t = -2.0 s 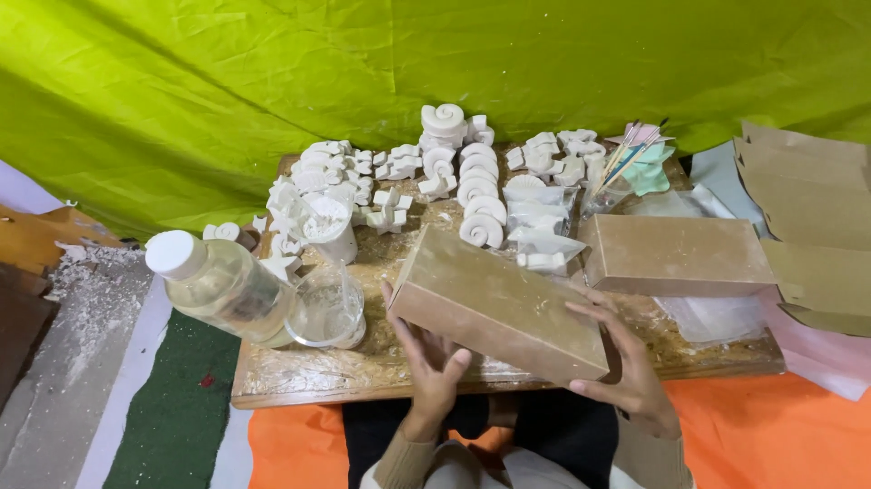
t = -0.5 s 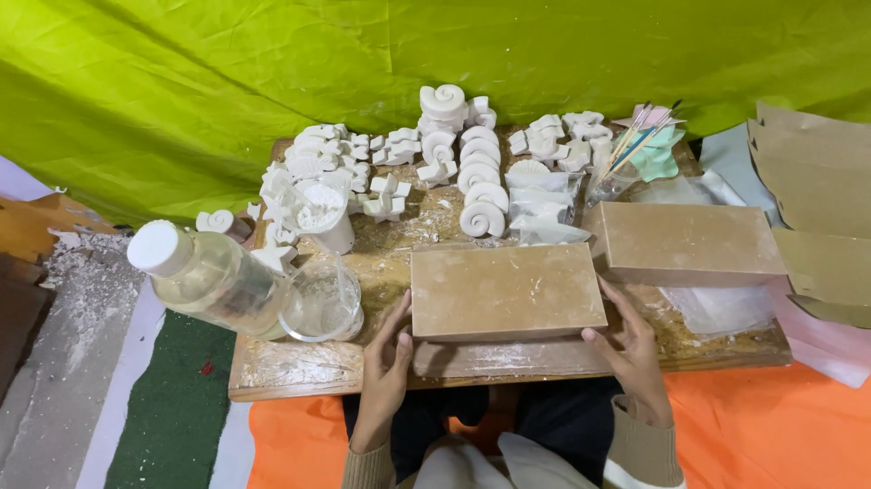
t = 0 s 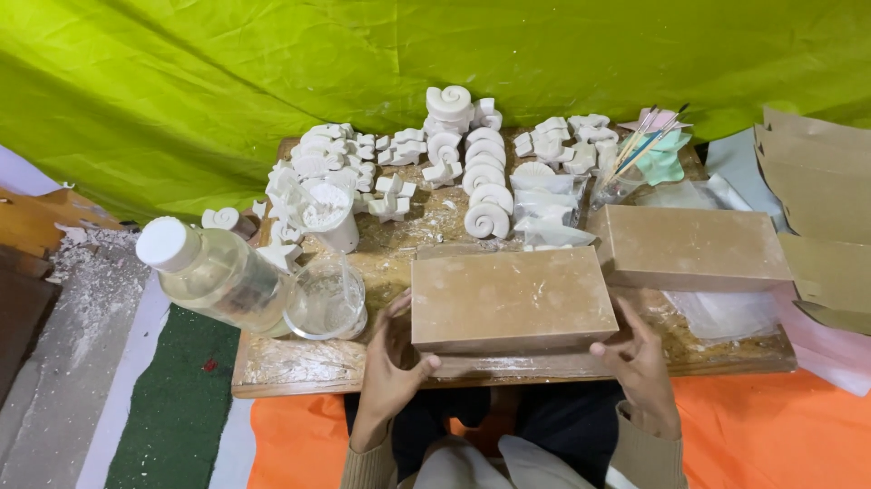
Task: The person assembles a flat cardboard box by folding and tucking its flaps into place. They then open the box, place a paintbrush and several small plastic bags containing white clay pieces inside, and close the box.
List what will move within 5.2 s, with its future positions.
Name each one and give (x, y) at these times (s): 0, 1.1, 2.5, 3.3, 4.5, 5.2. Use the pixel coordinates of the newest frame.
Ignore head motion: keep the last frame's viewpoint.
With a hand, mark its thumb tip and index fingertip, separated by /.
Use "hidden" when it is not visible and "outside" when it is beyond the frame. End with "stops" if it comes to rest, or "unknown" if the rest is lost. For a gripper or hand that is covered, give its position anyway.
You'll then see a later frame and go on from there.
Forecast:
brown cardboard box with hinged lid: (512, 299) (507, 314) (507, 342) (515, 316) (493, 298) (493, 293)
left hand: (445, 365)/(415, 295) (423, 337)/(428, 285) (420, 313)/(428, 288) (375, 319)/(409, 268) (414, 298)/(393, 253) (412, 300)/(388, 250)
right hand: (597, 353)/(617, 298) (584, 355)/(616, 297) (581, 407)/(583, 298) (594, 287)/(610, 265) (520, 295)/(522, 303) (656, 147)/(657, 145)

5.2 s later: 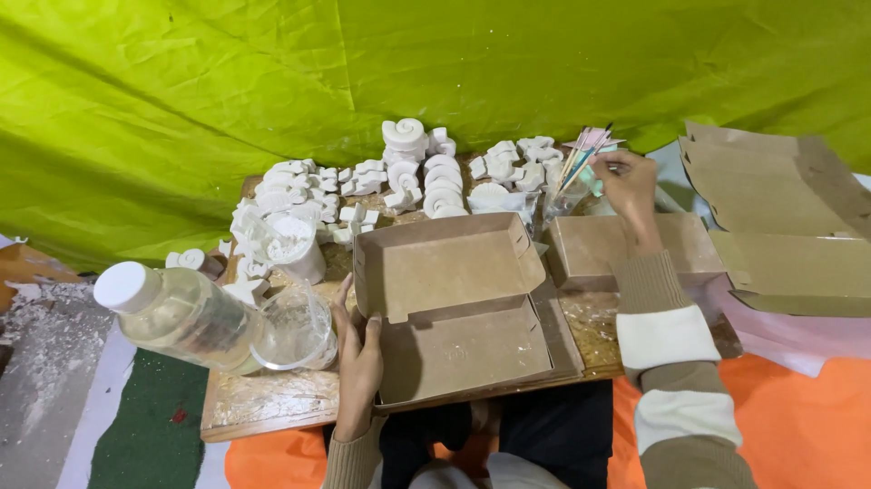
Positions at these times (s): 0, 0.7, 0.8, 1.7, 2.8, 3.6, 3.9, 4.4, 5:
wooden-handled paintbrush: (582, 166) (589, 189) (555, 229) (445, 325) (437, 322) (459, 346) stops
left hand: (377, 322)/(351, 274) (386, 332)/(355, 292) (387, 332)/(359, 292) (389, 333)/(361, 292) (384, 337)/(357, 292) (385, 337)/(359, 294) (382, 339)/(356, 295) (383, 340)/(357, 296) (406, 364)/(352, 312)
right hand: (592, 164)/(593, 162) (599, 177)/(596, 162) (553, 228)/(552, 219) (465, 323)/(449, 320) (452, 320)/(452, 327) (578, 203)/(574, 198) (575, 191)/(577, 198) (589, 192)/(586, 192) (519, 291)/(506, 285)

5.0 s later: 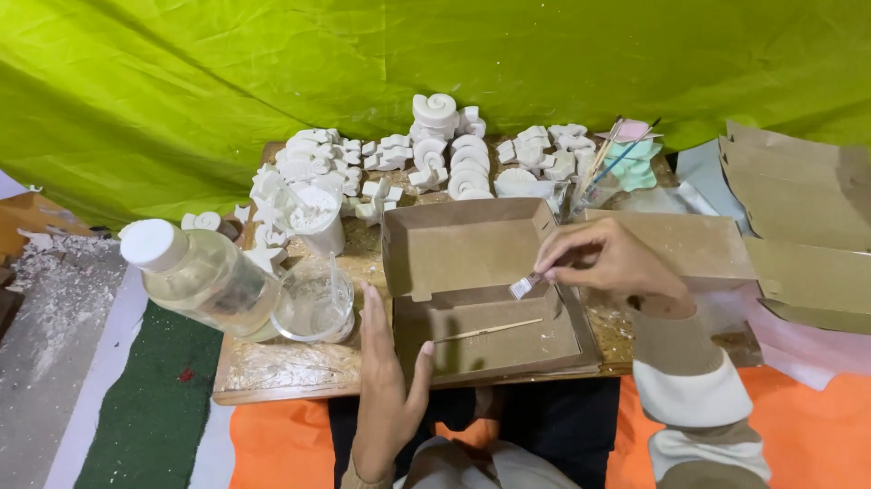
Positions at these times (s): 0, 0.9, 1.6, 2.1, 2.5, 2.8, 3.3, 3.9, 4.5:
small paint tube: (525, 284) (486, 333) (485, 361) (525, 320) (513, 327) (491, 331) (477, 324) (465, 314) (470, 312)
left hand: (430, 348)/(379, 290) (484, 343)/(478, 306) (451, 309)/(524, 316) (448, 328)/(493, 300) (453, 354)/(455, 344) (461, 357)/(459, 344) (460, 345)/(448, 326) (461, 347)/(451, 324) (464, 338)/(459, 317)
right hand: (551, 283)/(538, 276) (486, 357)/(479, 311) (482, 390)/(483, 338) (522, 338)/(521, 297) (525, 336)/(496, 319) (507, 336)/(475, 323) (504, 331)/(465, 305) (495, 317)/(484, 309) (547, 260)/(548, 247)

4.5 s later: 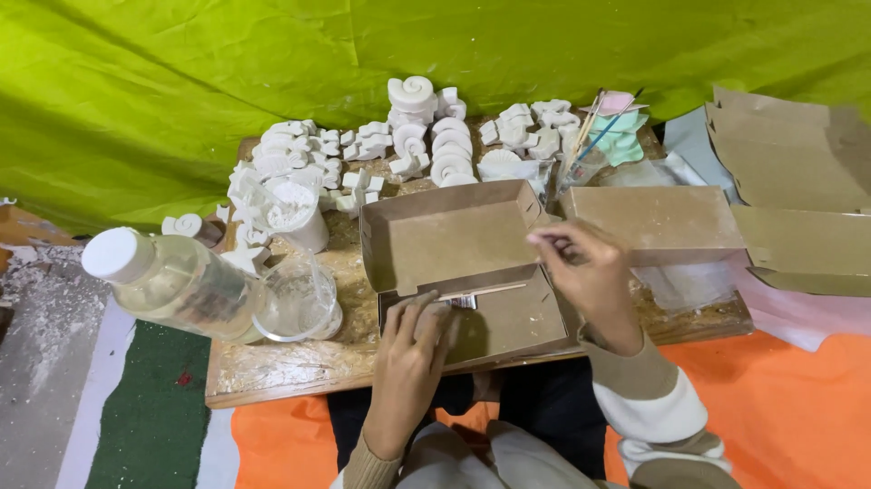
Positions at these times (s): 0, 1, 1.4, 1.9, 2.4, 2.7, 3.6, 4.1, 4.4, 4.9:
small plastic bag with white clay piece: hidden hidden (571, 204) (506, 290) (457, 314) (447, 316) (418, 337) (420, 335) (424, 334) (431, 335)
left hand: (453, 327)/(446, 307) (405, 339)/(390, 270) (399, 340)/(385, 276) (448, 327)/(418, 282) (445, 326)/(411, 266) (426, 311)/(423, 305) (390, 343)/(394, 320) (403, 346)/(400, 320) (416, 346)/(414, 317) (431, 339)/(436, 295)
right hand: (534, 243)/(535, 229) (540, 247)/(546, 219) (577, 223)/(583, 191) (523, 308)/(507, 248) (472, 333)/(449, 278) (462, 317)/(443, 271) (428, 324)/(421, 304) (437, 335)/(426, 306) (532, 228)/(530, 209) (549, 195)/(519, 181)

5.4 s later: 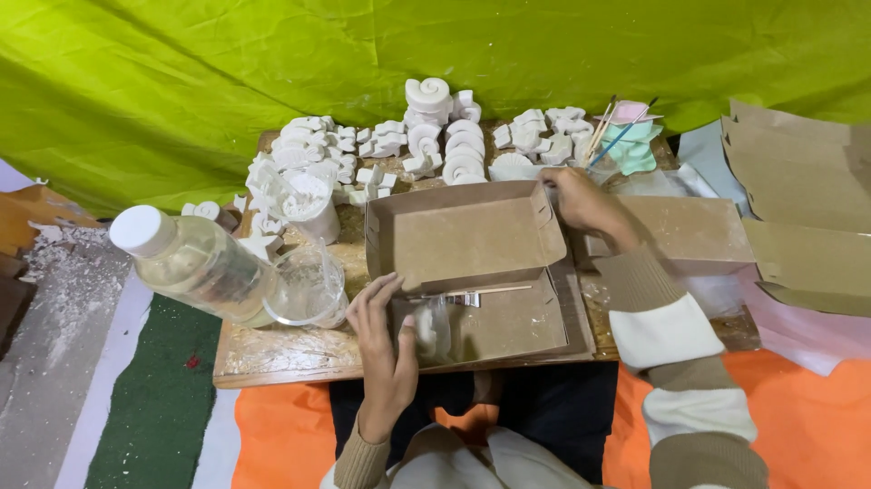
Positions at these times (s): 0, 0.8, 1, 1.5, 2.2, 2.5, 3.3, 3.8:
small plastic bag with white clay dolphin: hidden (485, 305) (481, 305) (478, 329) stops
left hand: (411, 322)/(402, 279) (479, 311)/(432, 246) (465, 297)/(434, 245) (435, 321)/(451, 306) (434, 336)/(436, 322) (430, 334)/(432, 318) (450, 341)/(449, 319) (448, 346)/(442, 317)
right hand: (565, 200)/(536, 178) (501, 313)/(494, 271) (499, 298)/(495, 264) (494, 313)/(488, 294) (495, 320)/(491, 301) (489, 328)/(485, 303) (500, 331)/(490, 321) (547, 190)/(544, 166)

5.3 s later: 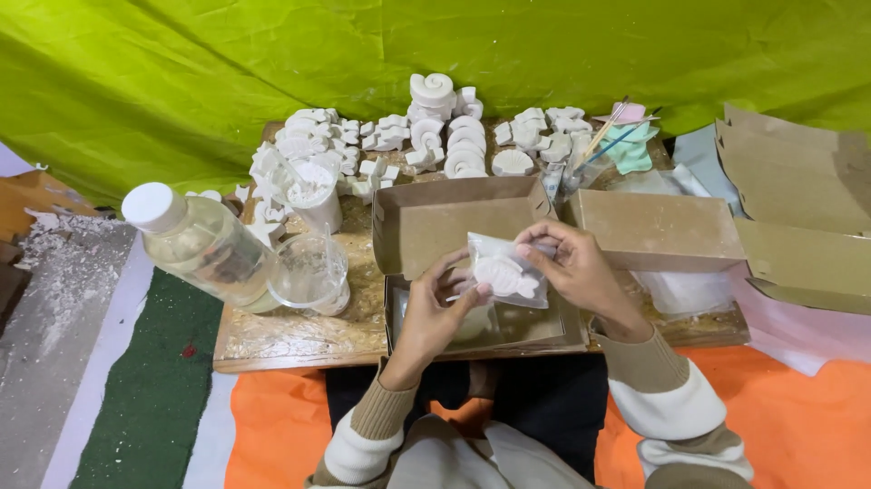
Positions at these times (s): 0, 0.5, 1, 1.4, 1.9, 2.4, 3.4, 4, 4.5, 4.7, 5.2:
small plastic bag with white clay piece: hidden (405, 314) (405, 314) (408, 320) (412, 328) (416, 336) (423, 335) (418, 320) stops
small plastic bag with white clay fish: (506, 272) (516, 297) (520, 323) (520, 326) (521, 330) (517, 328) (522, 328) stops
left hand: (485, 288)/(471, 247) (478, 328)/(478, 293) (460, 345)/(468, 308) (451, 342)/(464, 307) (446, 346)/(465, 315) (385, 332)/(417, 320) (405, 337)/(415, 311) (402, 304)/(395, 274) (388, 292)/(376, 261) (393, 285)/(392, 268) (412, 275)/(406, 224)
right hand: (521, 250)/(517, 241) (517, 305)/(511, 274) (525, 329)/(513, 306) (523, 320)/(520, 310) (521, 318)/(521, 309) (526, 329)/(508, 317) (539, 324)/(522, 308) (553, 273)/(578, 244) (574, 252)/(581, 230) (572, 254)/(581, 228) (578, 249)/(593, 227)

